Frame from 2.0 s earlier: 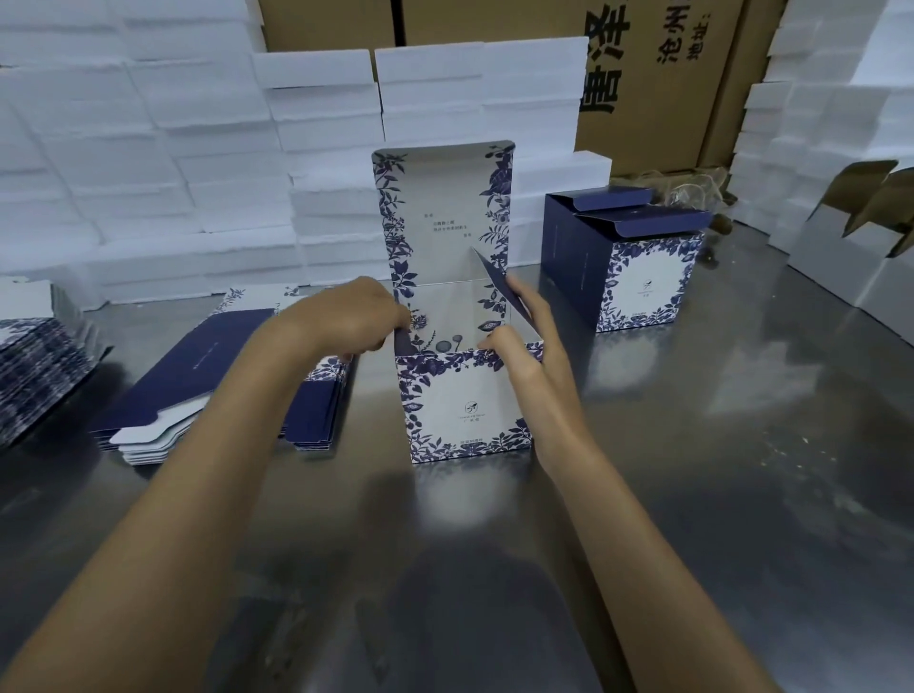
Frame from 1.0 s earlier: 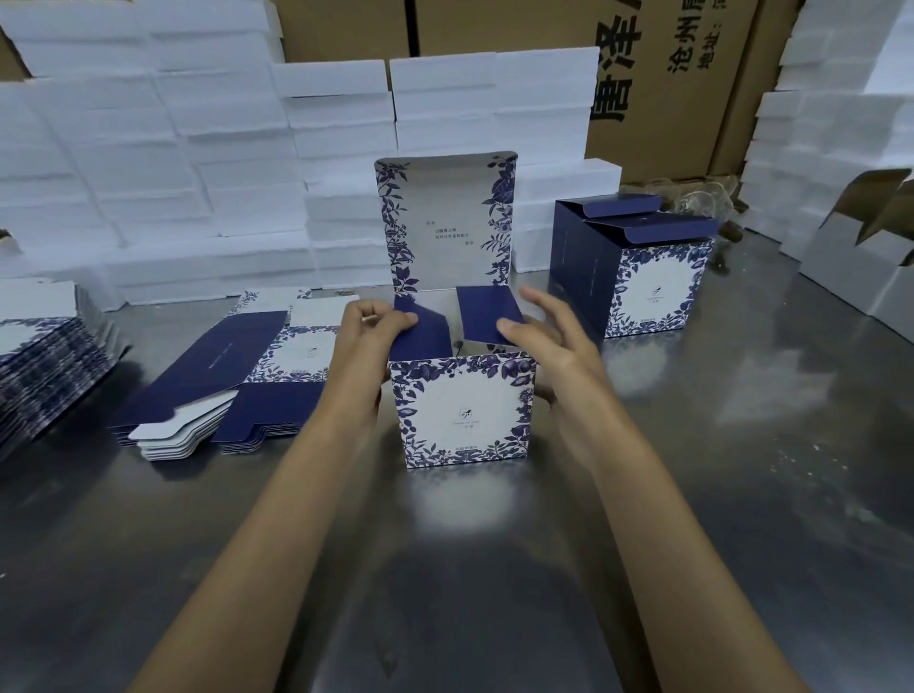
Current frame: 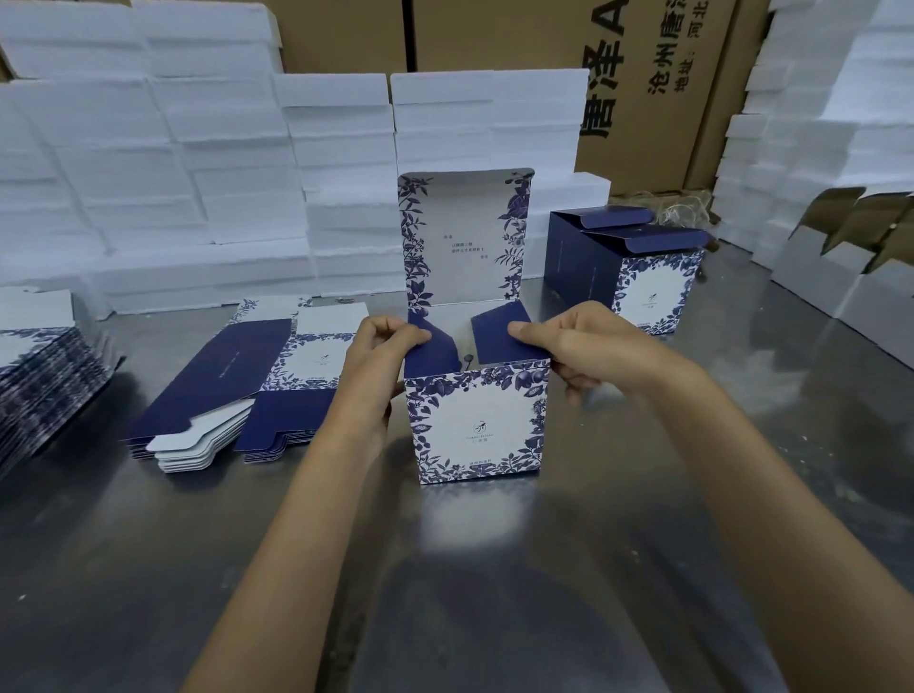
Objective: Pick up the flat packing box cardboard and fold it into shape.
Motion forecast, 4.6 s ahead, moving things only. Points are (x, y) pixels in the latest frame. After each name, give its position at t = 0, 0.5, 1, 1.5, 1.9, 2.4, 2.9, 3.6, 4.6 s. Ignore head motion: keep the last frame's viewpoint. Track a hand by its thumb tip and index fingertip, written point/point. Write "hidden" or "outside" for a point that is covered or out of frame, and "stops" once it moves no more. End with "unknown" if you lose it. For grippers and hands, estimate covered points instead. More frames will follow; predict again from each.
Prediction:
navy floral packing box: (476, 391) (476, 397) (497, 397) (497, 398) (489, 398) (488, 399) (491, 385) (487, 367) (490, 369)
left hand: (433, 334)/(413, 333) (433, 340)/(417, 335) (417, 318)/(437, 306) (436, 321)/(454, 301) (459, 309)/(456, 318) (421, 307)/(428, 322) (425, 296)/(425, 304) (474, 336)/(467, 336) (461, 361)/(460, 343)
right hand: (509, 325)/(562, 352) (512, 314)/(513, 332) (530, 306)/(511, 297) (488, 299)/(484, 320) (471, 304)/(477, 319) (512, 307)/(526, 305) (488, 318)/(485, 324) (486, 346)/(492, 330) (503, 356)/(504, 340)

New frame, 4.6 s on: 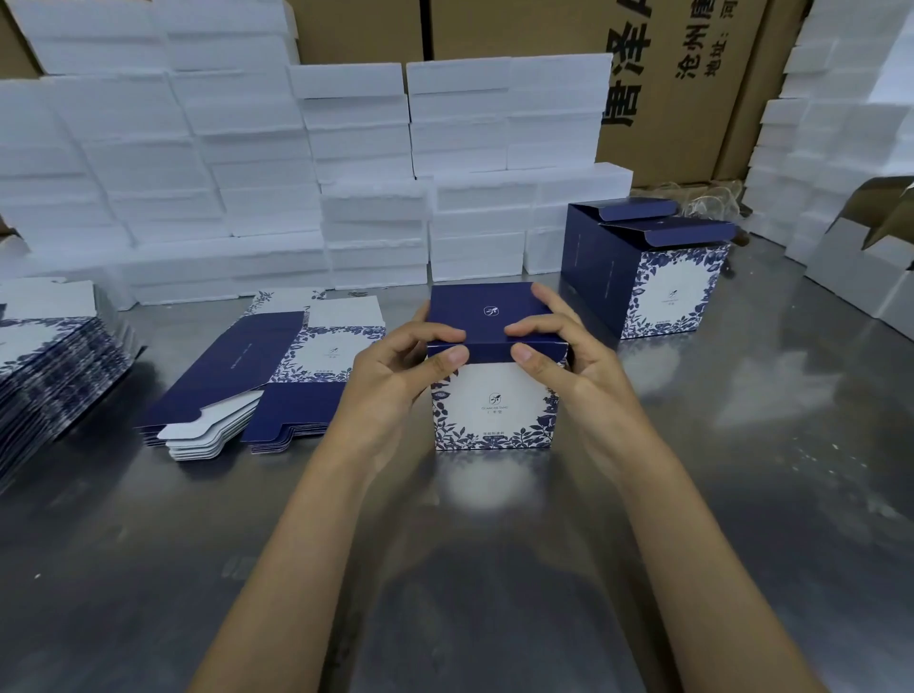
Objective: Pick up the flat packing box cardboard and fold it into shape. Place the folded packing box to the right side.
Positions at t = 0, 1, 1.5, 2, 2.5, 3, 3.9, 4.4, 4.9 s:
navy floral packing box: (494, 366) (569, 336) (721, 325) (717, 316) stops
navy floral packing box: (283, 359) (283, 359) (283, 359) (283, 359) (283, 359) (278, 361) (278, 286) (447, 305) (465, 292)
left hand: (464, 358)/(464, 339) (500, 368)/(487, 322) (478, 374)/(481, 348) (474, 374)/(480, 356) (444, 355)/(459, 339) (383, 390)/(311, 342) (393, 335)/(343, 285) (326, 321)/(335, 298) (367, 299)/(430, 309)
right hand: (508, 352)/(509, 336) (524, 351)/(554, 314) (681, 333)/(722, 294) (684, 329)/(747, 279) (497, 383)/(510, 313) (410, 395)/(415, 374) (363, 302)/(342, 312) (522, 335)/(512, 304) (542, 333)/(520, 302)

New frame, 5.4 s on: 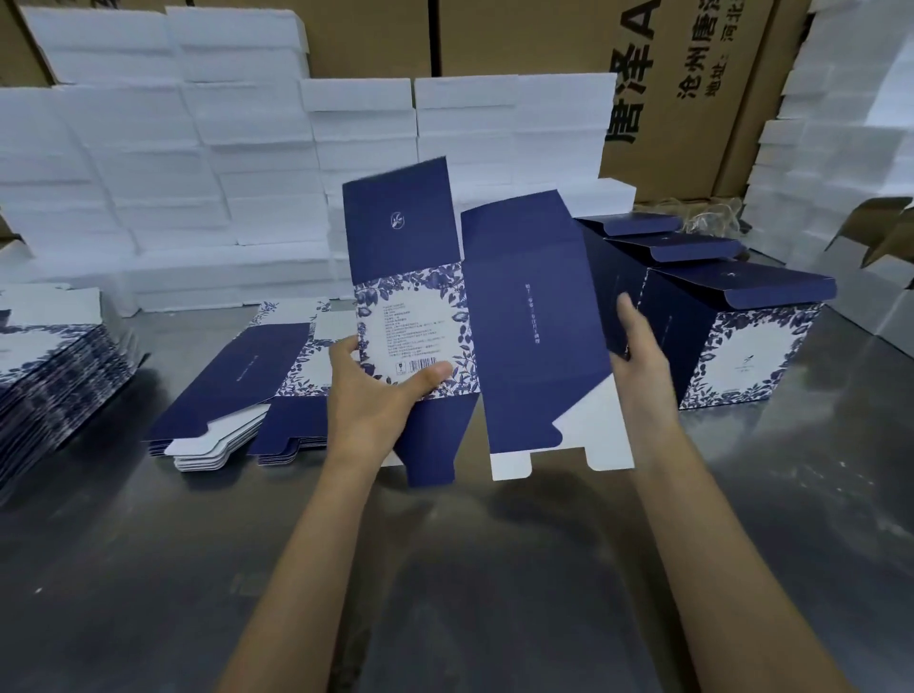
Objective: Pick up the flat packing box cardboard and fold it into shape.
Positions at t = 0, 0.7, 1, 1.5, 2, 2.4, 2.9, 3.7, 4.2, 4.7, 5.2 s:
navy floral packing box: (476, 326) (483, 380) (481, 407) (476, 361) (497, 354) (525, 353) (476, 360) (465, 361) stops
left hand: (452, 363)/(373, 337) (407, 351)/(406, 345) (386, 343)/(404, 361) (379, 332)/(398, 355) (403, 352)/(392, 344) (478, 403)/(476, 336) (468, 355)/(455, 325) (451, 374)/(449, 341) (445, 382)/(448, 343) (453, 382)/(451, 346) (453, 383)/(450, 346)
right hand: (591, 313)/(561, 301) (549, 354)/(536, 356) (557, 339)/(530, 363) (550, 347)/(533, 359) (572, 361)/(558, 355) (602, 329)/(561, 334) (511, 392)/(505, 330) (486, 416)/(516, 396) (502, 431)/(537, 440) (501, 415)/(535, 432) (506, 389)/(551, 413)

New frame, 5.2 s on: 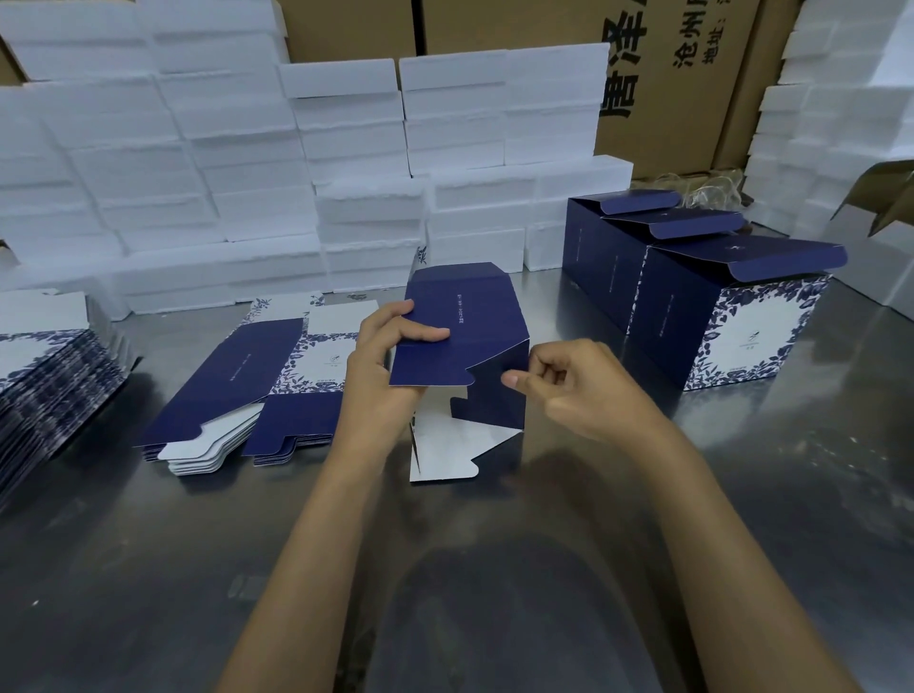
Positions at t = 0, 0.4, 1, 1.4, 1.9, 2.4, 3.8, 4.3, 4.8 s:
navy floral packing box: (463, 353) (463, 353) (469, 352) (476, 353) (477, 358) (476, 357) (485, 333) (483, 346) (477, 356)
left hand: (449, 374)/(445, 336) (449, 372)/(445, 335) (454, 366)/(453, 332) (488, 409)/(462, 317) (467, 351)/(464, 333) (463, 349)/(464, 335) (401, 354)/(407, 320) (515, 434)/(531, 442) (466, 358)/(461, 321)
right hand: (504, 378)/(552, 400) (510, 354)/(545, 385) (527, 316)/(534, 334) (482, 363)/(485, 323) (478, 354)/(476, 329) (476, 346)/(476, 325) (546, 348)/(523, 344) (505, 351)/(492, 321) (494, 370)/(485, 327)

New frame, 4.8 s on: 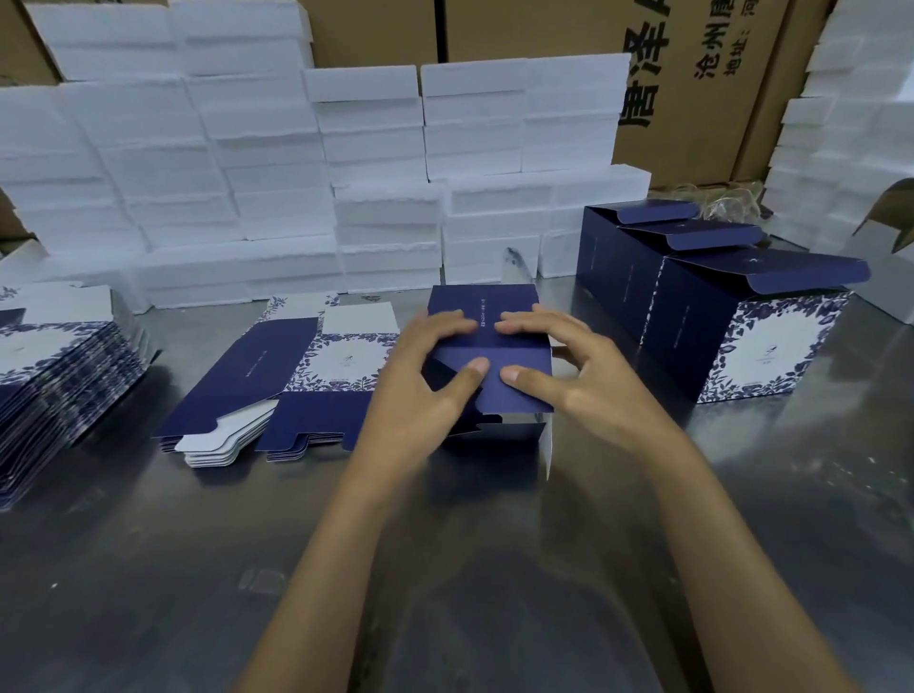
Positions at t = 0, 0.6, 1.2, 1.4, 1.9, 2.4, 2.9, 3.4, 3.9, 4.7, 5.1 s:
navy floral packing box: (490, 361) (491, 364) (492, 363) (490, 362) (492, 360) (489, 351) (482, 353) (500, 351) (504, 351) (469, 333) (491, 357)
left hand: (479, 363)/(475, 326) (484, 358)/(484, 337) (471, 357)/(475, 337) (461, 359)/(462, 335) (451, 354)/(457, 335) (503, 410)/(484, 369) (495, 393)/(441, 307) (491, 398)/(458, 315) (506, 389)/(461, 311) (456, 325)/(392, 297) (433, 305)/(380, 266)
right hand: (506, 375)/(499, 332) (494, 361)/(497, 345) (503, 359)/(503, 342) (512, 359)/(513, 339) (525, 352)/(520, 337) (555, 390)/(540, 335) (490, 400)/(519, 329) (504, 361)/(535, 332) (504, 361)/(540, 334) (519, 327)/(506, 318) (553, 342)/(544, 320)

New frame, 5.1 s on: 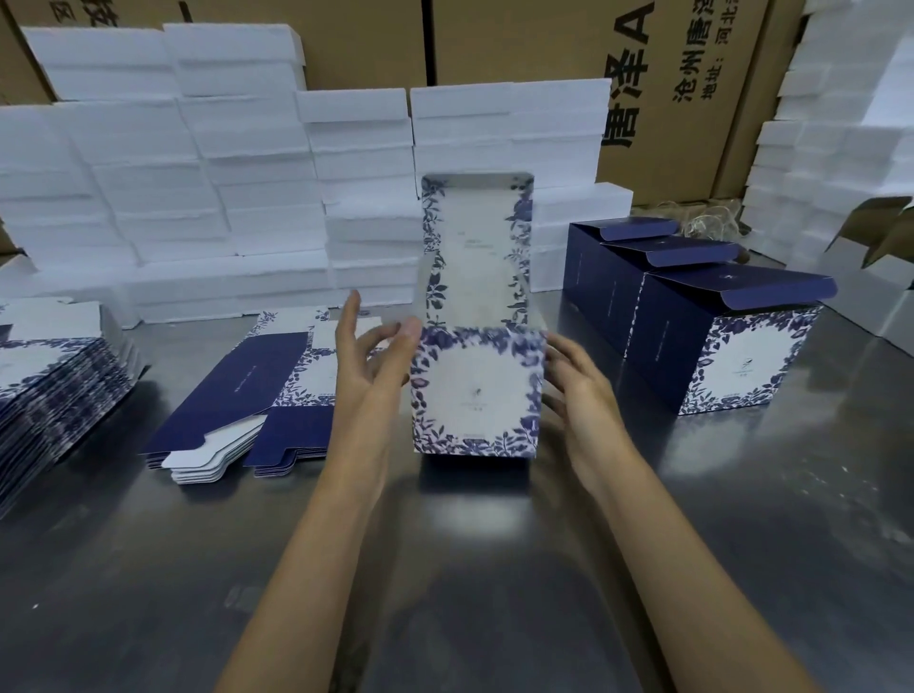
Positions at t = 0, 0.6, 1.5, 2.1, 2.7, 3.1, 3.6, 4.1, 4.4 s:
navy floral packing box: (477, 372) (484, 392) (485, 392) (481, 394) (482, 401) (482, 411) (481, 413) (485, 413) (492, 417)
left hand: (419, 322)/(368, 284) (444, 347)/(415, 382) (427, 335)/(407, 352) (417, 317)/(406, 329) (431, 337)/(421, 308) (430, 342)/(421, 313) (429, 351)/(421, 317) (436, 355)/(426, 320) (442, 352)/(419, 303)
right hand: (537, 356)/(529, 334) (494, 358)/(524, 304) (503, 357)/(529, 302) (500, 361)/(521, 305) (530, 321)/(530, 363) (524, 357)/(589, 371) (526, 354)/(576, 363) (520, 324)/(567, 338) (524, 329)/(541, 345)

